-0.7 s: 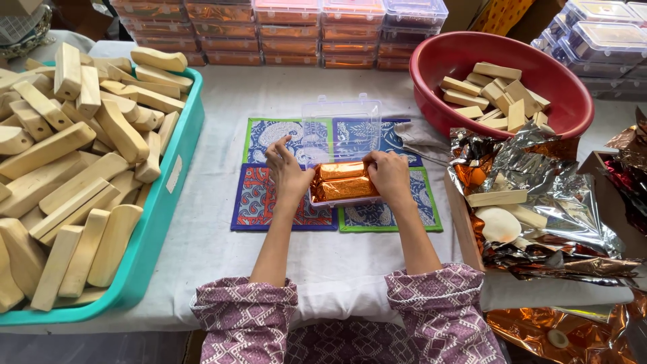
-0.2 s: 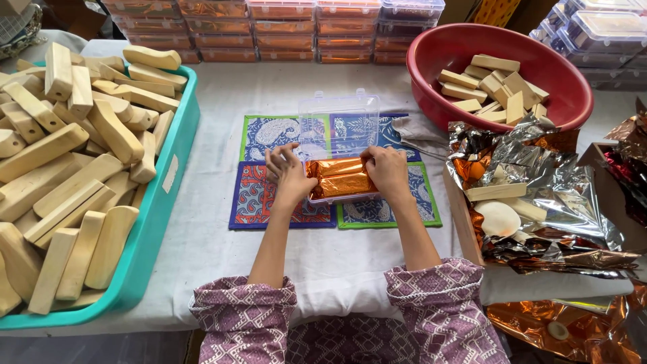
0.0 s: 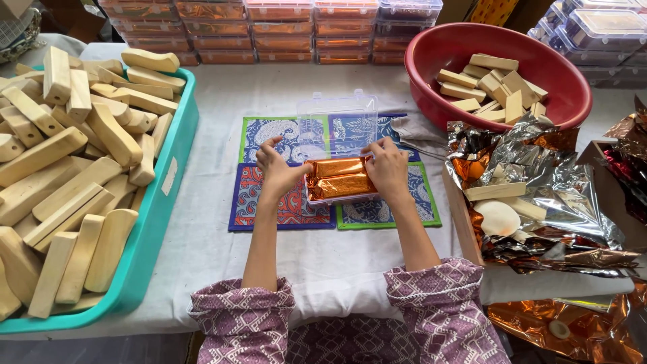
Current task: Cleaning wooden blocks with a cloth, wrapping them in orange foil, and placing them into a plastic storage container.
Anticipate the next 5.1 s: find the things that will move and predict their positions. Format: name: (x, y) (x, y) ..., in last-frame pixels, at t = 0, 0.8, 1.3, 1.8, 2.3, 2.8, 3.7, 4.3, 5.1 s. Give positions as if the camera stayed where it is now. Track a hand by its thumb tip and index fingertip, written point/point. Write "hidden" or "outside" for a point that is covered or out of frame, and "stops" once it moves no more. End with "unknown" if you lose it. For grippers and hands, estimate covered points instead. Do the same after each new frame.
clear plastic container with hinged lid: (341, 181) (338, 167) (337, 165) (337, 166) (335, 162) (332, 163) (328, 150) (341, 151) (342, 168)
orange foil-wrapped bundle of blocks: (340, 178) (338, 169) (337, 165) (337, 163) (335, 161) (332, 163) (328, 152) (341, 152) (342, 172)
left hand: (310, 170)/(278, 141) (288, 140)/(296, 142) (310, 159)/(296, 143) (310, 159)/(309, 143) (335, 178)/(317, 142) (330, 188)/(336, 155) (319, 170)/(317, 146) (318, 166)/(315, 133) (323, 159)/(319, 140)
right hand: (369, 158)/(365, 151) (393, 132)/(374, 140) (369, 152)/(376, 136) (367, 155)/(358, 140) (353, 158)/(354, 141) (353, 161)/(353, 141) (350, 170)/(351, 139) (359, 163)/(368, 130) (367, 149)/(364, 130)

